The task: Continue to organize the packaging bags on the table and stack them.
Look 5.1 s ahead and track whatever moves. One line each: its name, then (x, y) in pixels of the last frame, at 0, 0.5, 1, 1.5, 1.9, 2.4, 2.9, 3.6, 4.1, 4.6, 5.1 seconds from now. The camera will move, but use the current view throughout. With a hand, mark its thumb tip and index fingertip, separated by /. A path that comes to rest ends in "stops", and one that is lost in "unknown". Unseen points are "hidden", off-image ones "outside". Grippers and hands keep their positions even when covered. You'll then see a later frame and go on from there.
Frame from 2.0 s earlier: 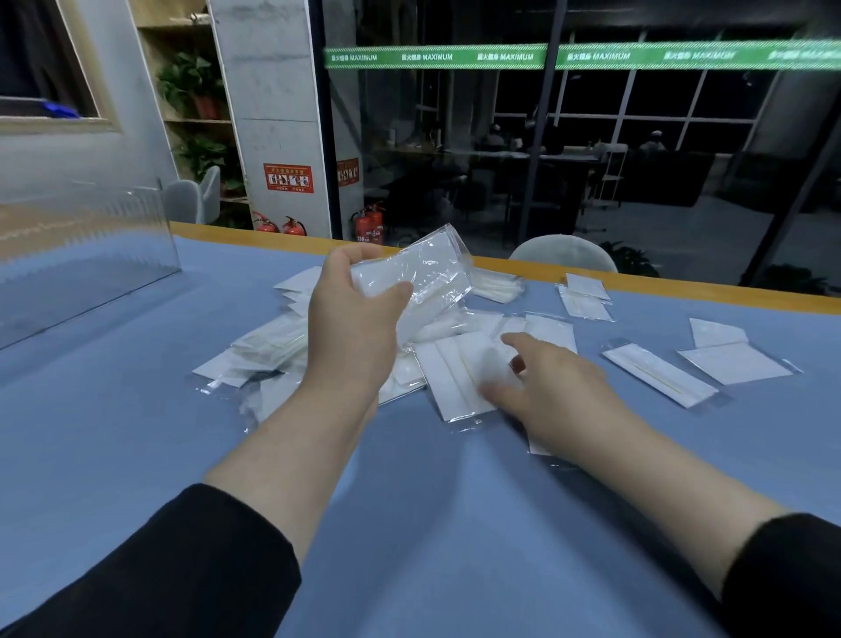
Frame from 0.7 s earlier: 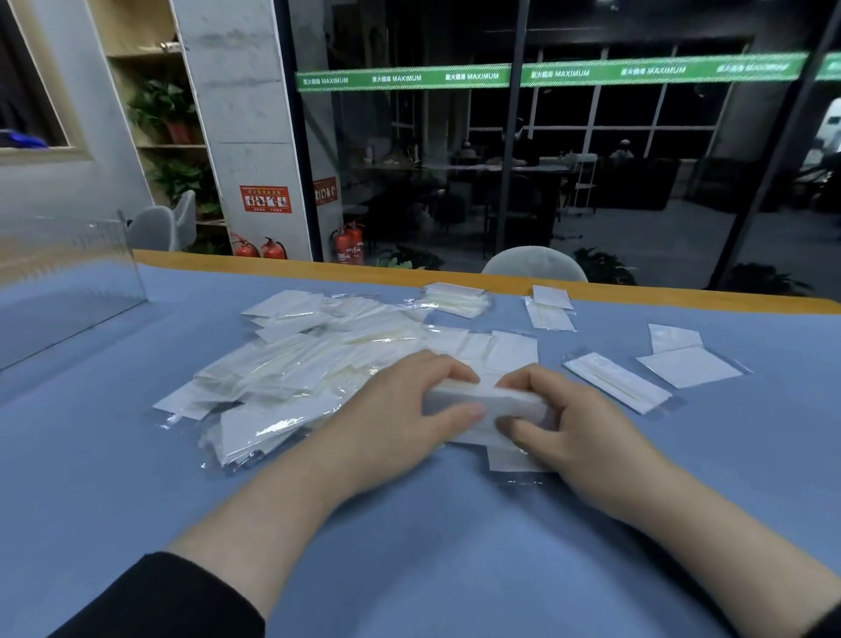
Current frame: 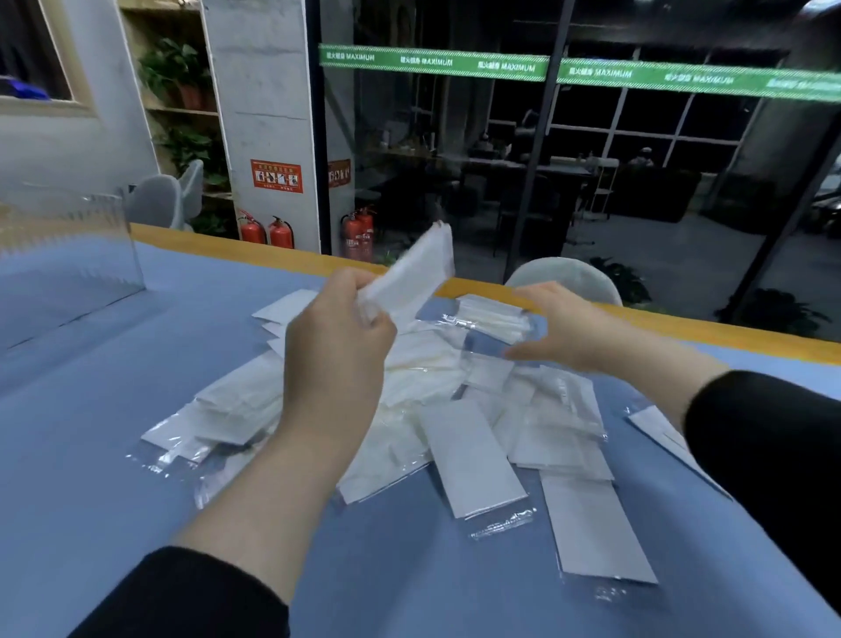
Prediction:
stack of white packaging bags: (405, 281) (407, 308) (408, 309) (410, 309) (410, 307) (405, 303) (470, 394) (493, 398) (481, 339) (468, 349) (465, 347)
small bunch of white packaging bags: (491, 316) (475, 312) (485, 301) (480, 317) (484, 313) (516, 282) (495, 384) hidden hidden hidden hidden
left hand: (377, 312)/(383, 292) (379, 330)/(388, 316) (379, 335)/(391, 321) (381, 334)/(390, 321) (382, 331)/(391, 318) (381, 330)/(388, 313) (461, 327)/(454, 368) (484, 347)/(481, 346) (458, 347)/(459, 338) (447, 357)/(447, 356) (447, 352)/(444, 354)
right hand: (503, 350)/(510, 288) (473, 329)/(486, 306) (513, 302)/(509, 315) (495, 335)/(516, 336) (510, 313)/(515, 319) (541, 299)/(546, 307) (489, 424)/(505, 326) (504, 399)/(504, 378) (585, 300)/(595, 286) (611, 325)/(611, 340) (597, 338)/(640, 347)

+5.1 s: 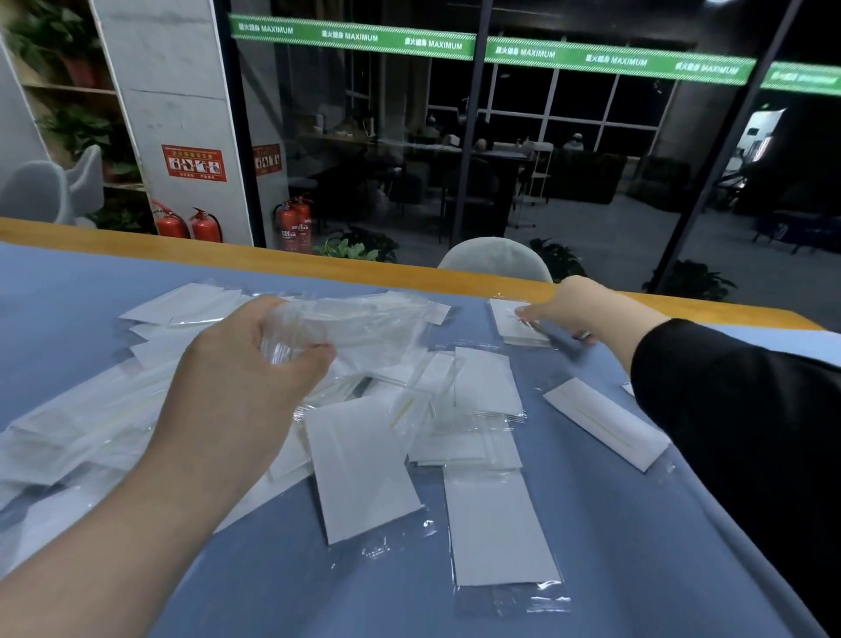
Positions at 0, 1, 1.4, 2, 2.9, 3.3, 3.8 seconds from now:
stack of white packaging bags: (347, 334) (297, 307) (299, 311) (337, 313) (730, 523) (728, 526) (677, 443)
white packaging bag: (518, 317) (446, 279) (444, 311) (616, 297) hidden hidden hidden
white packaging bag: (522, 332) (448, 287) (443, 317) (657, 316) hidden hidden hidden
white packaging bag: (420, 309) (420, 309) (410, 301) (573, 279) hidden hidden hidden
left hand: (326, 341)/(319, 345) (279, 315)/(269, 317) (278, 318)/(262, 324) (326, 320)/(313, 325) (686, 399)/(684, 460) (768, 478)/(711, 449) (665, 439)/(629, 435)
right hand: (516, 314)/(559, 320) (425, 286)/(443, 287) (408, 314)/(443, 308) (632, 298)/(641, 309) (724, 530)/(726, 457) (724, 526)/(738, 502) (827, 381)/(800, 361)

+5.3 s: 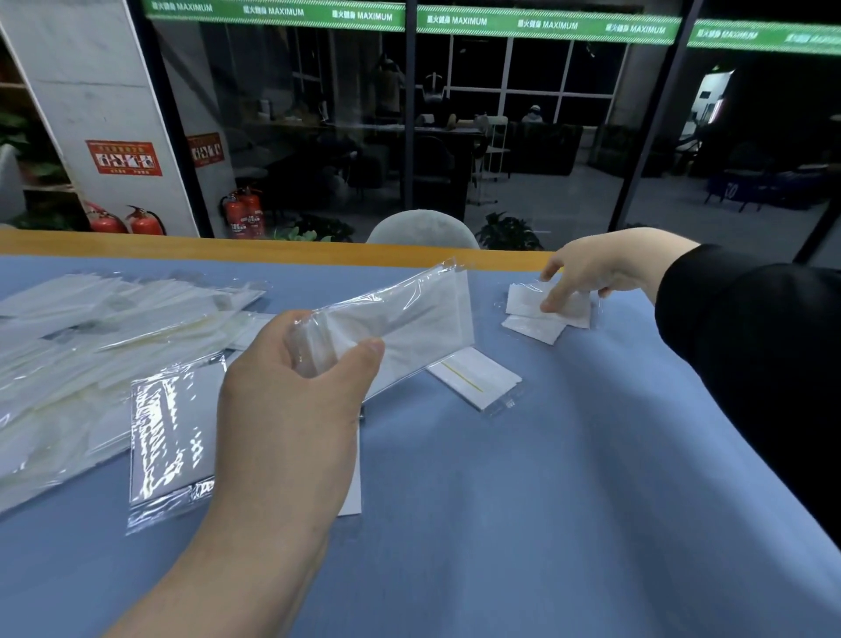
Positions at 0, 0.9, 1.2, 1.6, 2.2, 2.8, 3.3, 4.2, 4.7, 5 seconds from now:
stack of white packaging bags: (386, 332) (503, 453) (506, 465) (494, 429) (506, 442) (525, 440) (433, 386) (447, 367) (516, 447) (530, 454)
white packaging bag: (549, 304) (578, 393) (576, 400) (586, 437) hidden hidden hidden hidden hidden hidden
white packaging bag: (536, 326) (572, 423) (565, 423) (580, 456) hidden hidden hidden hidden hidden hidden
white packaging bag: (473, 375) (473, 375) (473, 375) (473, 375) (473, 375) (473, 375) (508, 361) (687, 468) (570, 479) (567, 492)
left hand: (376, 337)/(361, 338) (532, 416)/(502, 388) (516, 455)/(499, 405) (481, 433)/(489, 404) (465, 323)/(455, 366) (542, 418)/(501, 357) (389, 395)/(400, 367) (420, 388)/(409, 343) (478, 470)/(486, 404) (551, 479)/(513, 405)
right hand: (539, 308)/(541, 285) (583, 395)/(630, 430) (578, 419)/(603, 442) (592, 456)/(607, 459) (529, 457)/(526, 411) (515, 459)/(520, 409) (512, 350)/(542, 373) (692, 390)/(659, 334) (596, 438)/(589, 402) (572, 441)/(606, 398)

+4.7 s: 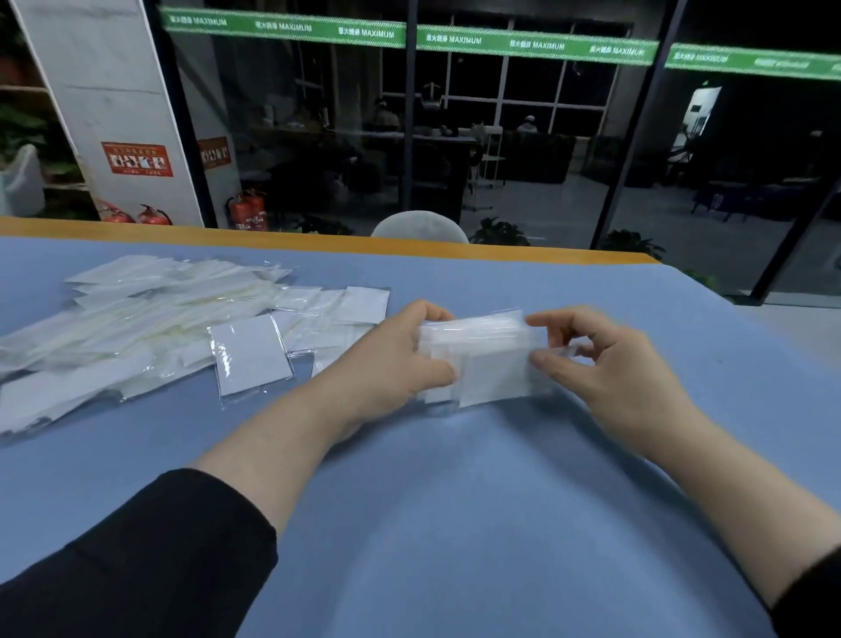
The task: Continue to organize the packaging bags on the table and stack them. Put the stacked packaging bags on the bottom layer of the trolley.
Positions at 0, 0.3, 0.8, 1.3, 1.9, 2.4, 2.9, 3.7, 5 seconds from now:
stack of white packaging bags: (480, 358) (492, 359) (501, 372) (500, 370) hidden hidden hidden hidden hidden
left hand: (455, 372)/(461, 330) (496, 362)/(477, 328) (457, 290)/(471, 319) (441, 272)/(488, 304) outside unknown
right hand: (532, 353)/(526, 327) (518, 358)/(538, 325) (507, 387)/(511, 346) (514, 390)/(515, 342) outside unknown

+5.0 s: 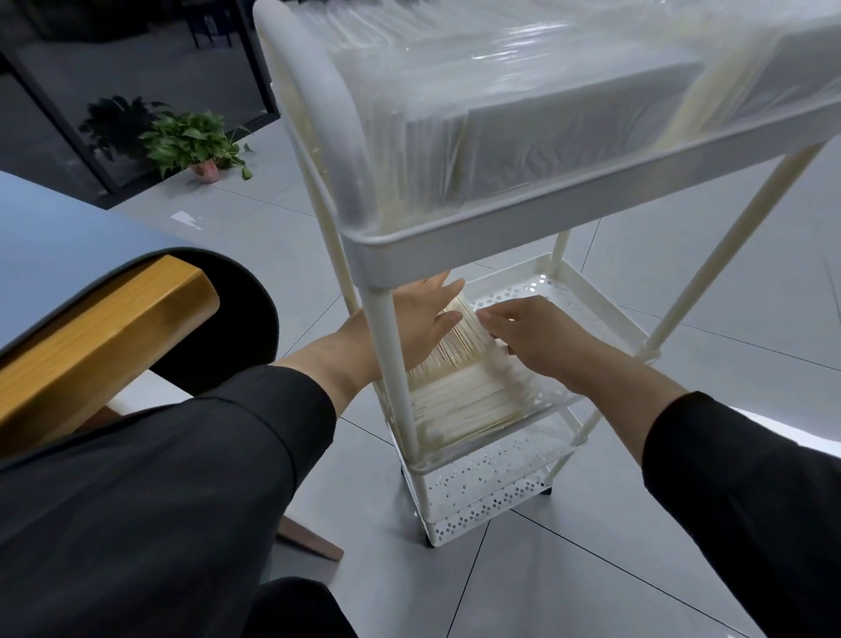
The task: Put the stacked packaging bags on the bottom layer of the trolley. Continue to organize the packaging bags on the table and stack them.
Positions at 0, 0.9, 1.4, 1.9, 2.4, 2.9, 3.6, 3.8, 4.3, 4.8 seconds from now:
left hand: (456, 307)/(460, 273) (461, 321)/(467, 294) (468, 322)/(474, 296) (452, 302)/(448, 293) (376, 327)/(386, 312) unknown
right hand: (483, 309)/(491, 342) (493, 303)/(479, 308) (507, 288)/(474, 315) (507, 290)/(485, 317) (540, 297)/(511, 300) unknown

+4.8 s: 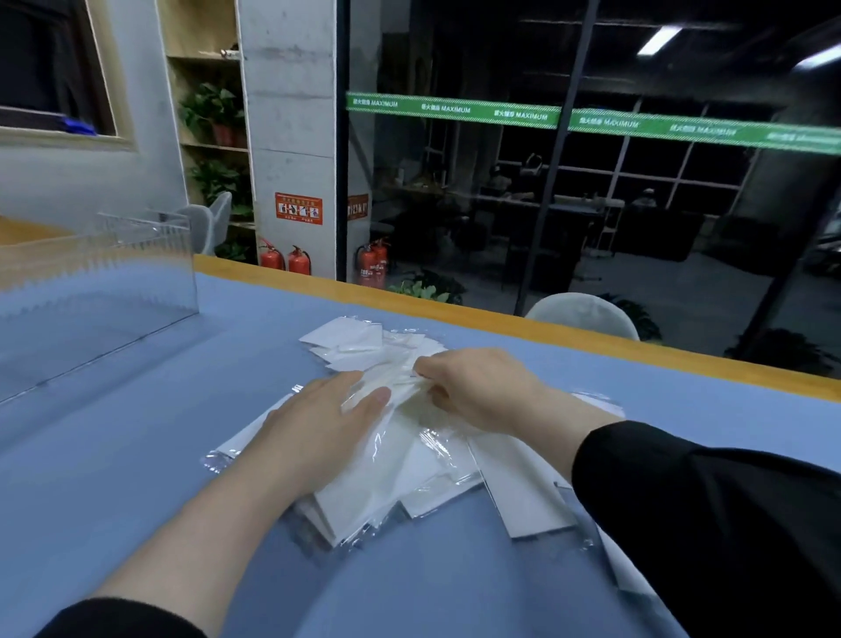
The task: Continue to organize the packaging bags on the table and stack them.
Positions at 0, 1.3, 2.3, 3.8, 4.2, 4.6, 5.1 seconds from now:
bundle of white packaging bags: (394, 414) outside outside outside outside outside (556, 451)
left hand: (382, 385)/(364, 369) outside/(816, 489) outside (812, 477)/(824, 502) outside outside/(775, 427) (581, 414)/(585, 413)
right hand: (438, 388)/(437, 385) outside outside outside outside outside (683, 637)/(606, 515)

